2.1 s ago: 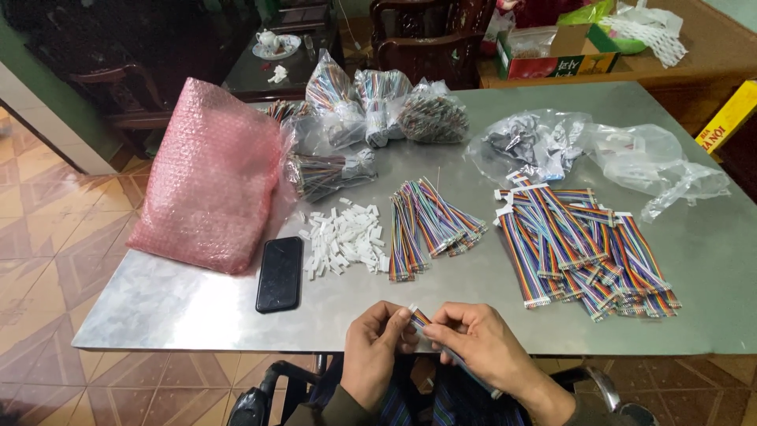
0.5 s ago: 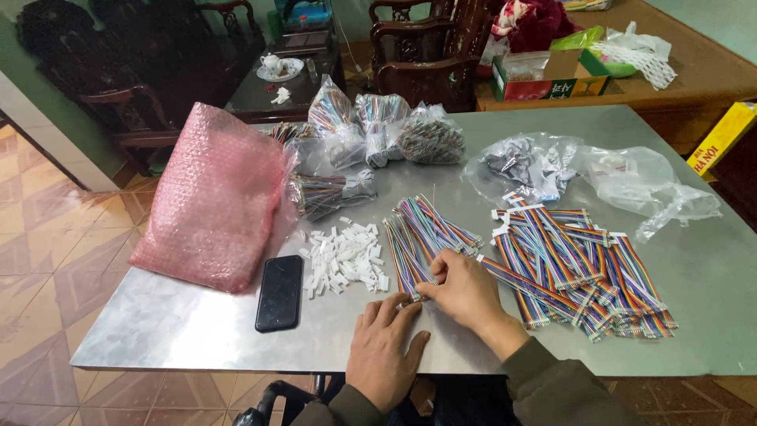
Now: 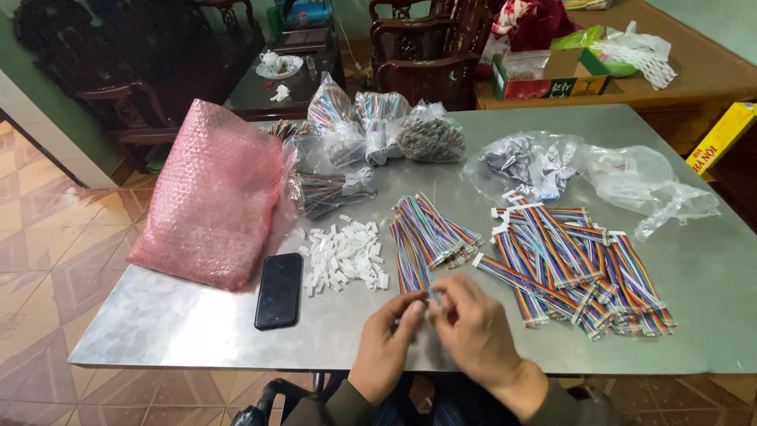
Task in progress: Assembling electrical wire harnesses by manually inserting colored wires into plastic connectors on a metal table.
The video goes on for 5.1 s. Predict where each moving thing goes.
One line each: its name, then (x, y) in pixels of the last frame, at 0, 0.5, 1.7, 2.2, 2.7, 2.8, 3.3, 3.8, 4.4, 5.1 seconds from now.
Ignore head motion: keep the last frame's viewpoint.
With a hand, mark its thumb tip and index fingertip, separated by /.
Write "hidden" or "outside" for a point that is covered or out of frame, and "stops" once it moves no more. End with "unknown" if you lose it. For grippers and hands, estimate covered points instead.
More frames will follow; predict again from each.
rainbow ribbon cable: (426, 282) (408, 308) (432, 326) (441, 351) (439, 367) (443, 377) (443, 401) (450, 397) (474, 360) (476, 361)
left hand: (423, 310)/(425, 302) (418, 343)/(412, 319) (423, 375)/(408, 302) (434, 402)/(416, 327) (425, 406)/(418, 361) (415, 375)/(413, 353) (424, 350)/(414, 358) (420, 344)/(411, 354) (397, 291)/(391, 282) (392, 298)/(390, 297)
right hand: (433, 301)/(435, 294) (417, 337)/(412, 327) (409, 359)/(409, 361) (425, 340)/(445, 349) (427, 332)/(452, 345) (421, 343)/(446, 355) (411, 366)/(433, 376) (411, 360)/(430, 369) (440, 325)/(448, 338) (438, 329)/(447, 341)

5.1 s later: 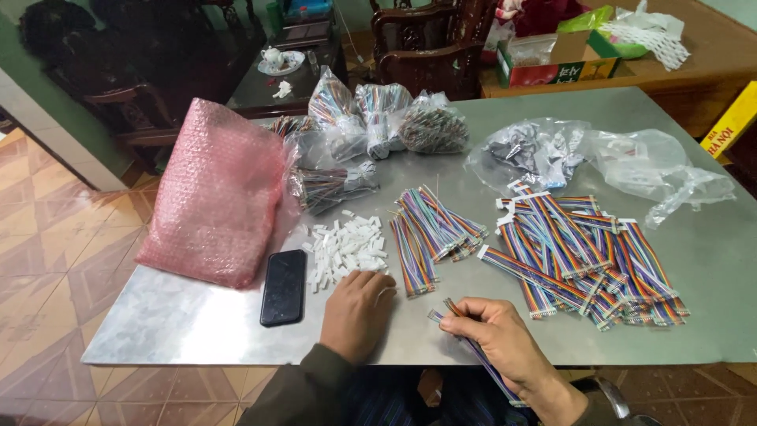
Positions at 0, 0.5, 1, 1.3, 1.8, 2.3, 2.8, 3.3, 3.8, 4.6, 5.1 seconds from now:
rainbow ribbon cable: (480, 354) (472, 359) (467, 351) (463, 355) (462, 350) (450, 347) (452, 347) (453, 345) (452, 346) (447, 348) (446, 342)
white plastic connector: (388, 288) (414, 320) (417, 327) (417, 326) (415, 325) (414, 324) (417, 329) (421, 334) (422, 334) (422, 335) (422, 324)
left hand: (394, 291)/(392, 290) (421, 323)/(420, 322) (412, 327)/(417, 328) (424, 326)/(422, 335) (405, 323)/(413, 310) (410, 323)/(419, 309) (414, 325)/(422, 315) (415, 339)/(424, 321) (415, 337)/(425, 324) (415, 335)/(424, 325) (418, 324)/(422, 335)
right hand: (441, 322)/(450, 333) (433, 325)/(430, 333) (431, 326)/(426, 332) (426, 334)/(431, 350) (428, 333)/(435, 347) (427, 336)/(430, 352) (425, 338)/(425, 352) (430, 344)/(440, 359) (426, 342)/(435, 357) (425, 340)/(424, 352) (425, 335)/(436, 354)

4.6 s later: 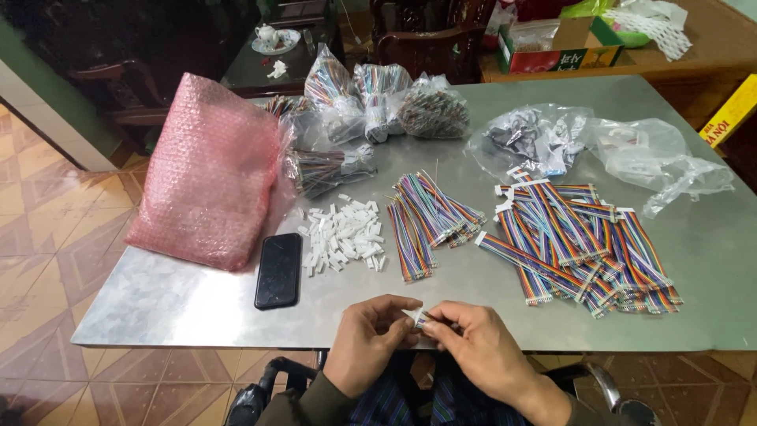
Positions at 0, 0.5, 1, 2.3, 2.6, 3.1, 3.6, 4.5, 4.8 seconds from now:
rainbow ribbon cable: (444, 330) (443, 325) (440, 322) (438, 310) (435, 335) (438, 385) (468, 364) (463, 370) (465, 371)
white plastic connector: (419, 317) (419, 307) (420, 302) (436, 245) (436, 272) (426, 293) (415, 317) stops
left hand: (412, 317)/(421, 307) (415, 307)/(419, 317) (415, 301)/(418, 314) (437, 361)/(430, 368) (439, 389)/(428, 394) (429, 333)/(418, 326) (419, 319)/(417, 315) (411, 312)/(418, 307) (413, 315)/(420, 311)
right hand: (422, 323)/(420, 335) (422, 317)/(433, 337) (419, 311)/(419, 321) (436, 313)/(441, 320) (443, 301)/(446, 303) (416, 351)/(439, 355) (428, 320)/(434, 335) (429, 321)/(425, 328) (429, 322)/(430, 332)

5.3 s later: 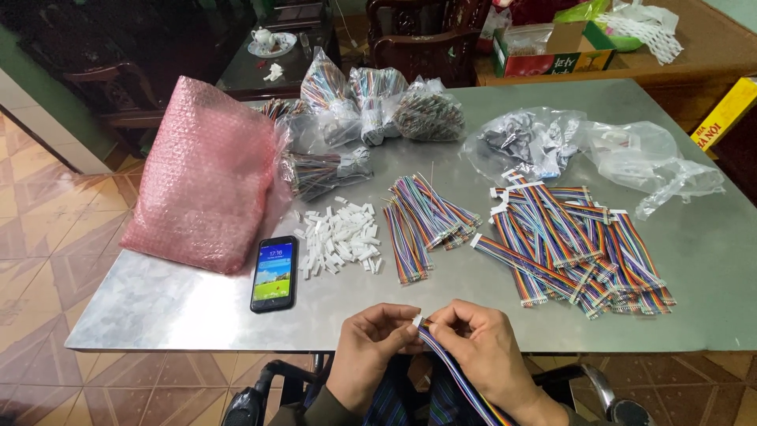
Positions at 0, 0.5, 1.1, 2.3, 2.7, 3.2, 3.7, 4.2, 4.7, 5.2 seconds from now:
rainbow ribbon cable: (459, 375) (459, 368) (454, 358) hidden hidden (529, 252) stops
rainbow ribbon cable: hidden hidden hidden hidden (425, 207) (430, 201) (431, 253) (414, 290) (423, 296) (435, 292)
white plastic connector: (418, 321) (413, 317) (415, 319) hidden hidden hidden (482, 219) stops
left hand: (418, 326)/(420, 316) (412, 320)/(414, 310) (414, 323)/(415, 314) (396, 297)/(402, 300) (407, 307)/(409, 312) (410, 307)/(410, 311) (420, 294)/(428, 278) (414, 325)/(407, 309) (417, 327)/(399, 295) (426, 340)/(407, 289)
right hand: (430, 326)/(432, 340) (425, 323)/(416, 330) (422, 323)/(421, 338) (458, 271)/(461, 283) (423, 238)/(449, 236) (460, 201)/(461, 214) (446, 276)/(451, 280) (422, 312)/(416, 315) (418, 322)/(418, 329) (409, 327)/(416, 335)

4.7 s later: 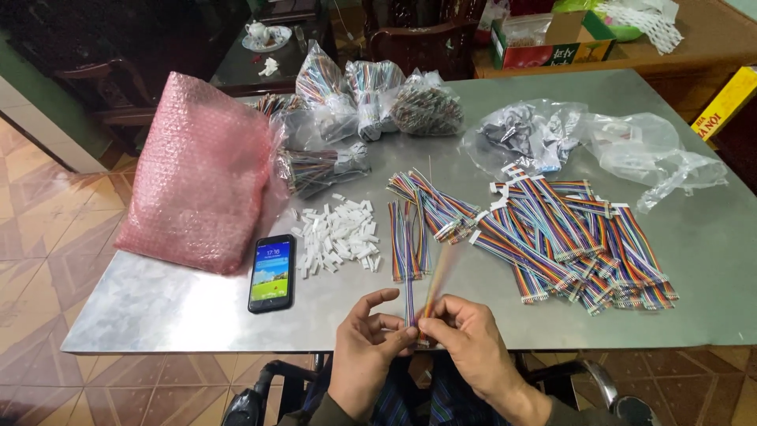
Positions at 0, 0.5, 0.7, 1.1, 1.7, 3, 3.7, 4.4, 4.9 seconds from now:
rainbow ribbon cable: (423, 296) (436, 292) (439, 295) (445, 333) (439, 370) (468, 343) (450, 332) (454, 336) (471, 363)
white plastic connector: hidden hidden hidden hidden hidden (370, 269) (411, 310) (417, 321) (414, 321)
left hand: (417, 327)/(399, 294) (427, 341)/(407, 289) (429, 349)/(410, 292) (436, 381)/(419, 325) (419, 321)/(416, 328) (383, 271)/(381, 273) (408, 310)/(414, 303) (411, 324)/(419, 309) (408, 323)/(417, 313)
right hand: (419, 322)/(419, 329) (410, 328)/(417, 336) (416, 324)/(432, 332) (438, 297)/(444, 299) (406, 337)/(417, 348) (429, 311)/(440, 324) (420, 325)/(429, 338) (425, 332)/(433, 344) (420, 334)/(432, 344)

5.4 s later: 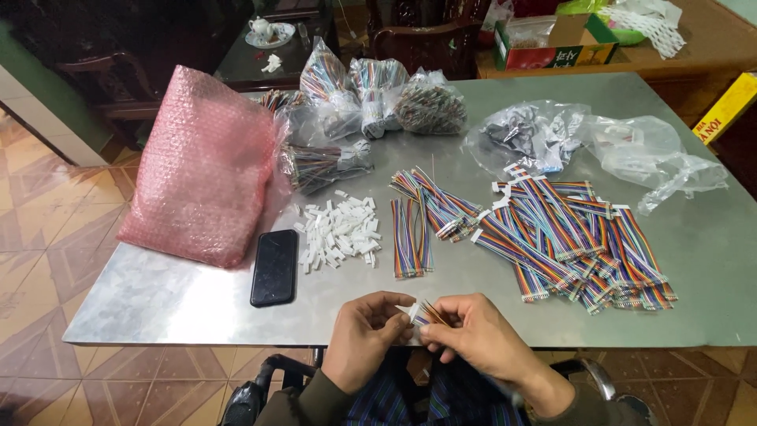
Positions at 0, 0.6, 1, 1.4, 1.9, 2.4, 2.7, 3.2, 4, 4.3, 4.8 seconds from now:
rainbow ribbon cable: (461, 346) (465, 356) (467, 359) (465, 358) (463, 352) (453, 332) (453, 332) (465, 349) (455, 337) (455, 337) (461, 349)
left hand: (410, 315)/(416, 306) (412, 311)/(416, 300) (417, 309)/(419, 298) (415, 309)/(418, 298) (410, 309)/(417, 301) (410, 307)/(419, 297) (419, 316)/(420, 299) (419, 316)/(423, 303) (420, 309)/(417, 324) (418, 309)/(415, 322) (410, 303)/(408, 318)
right hand: (419, 327)/(425, 339) (420, 322)/(426, 336) (421, 325)/(431, 331) (419, 324)/(427, 331) (421, 316)/(422, 324) (422, 314)/(425, 328) (420, 314)/(425, 328) (419, 322)/(421, 329) (422, 324)/(436, 330) (424, 325)/(436, 327) (416, 319)/(424, 328)

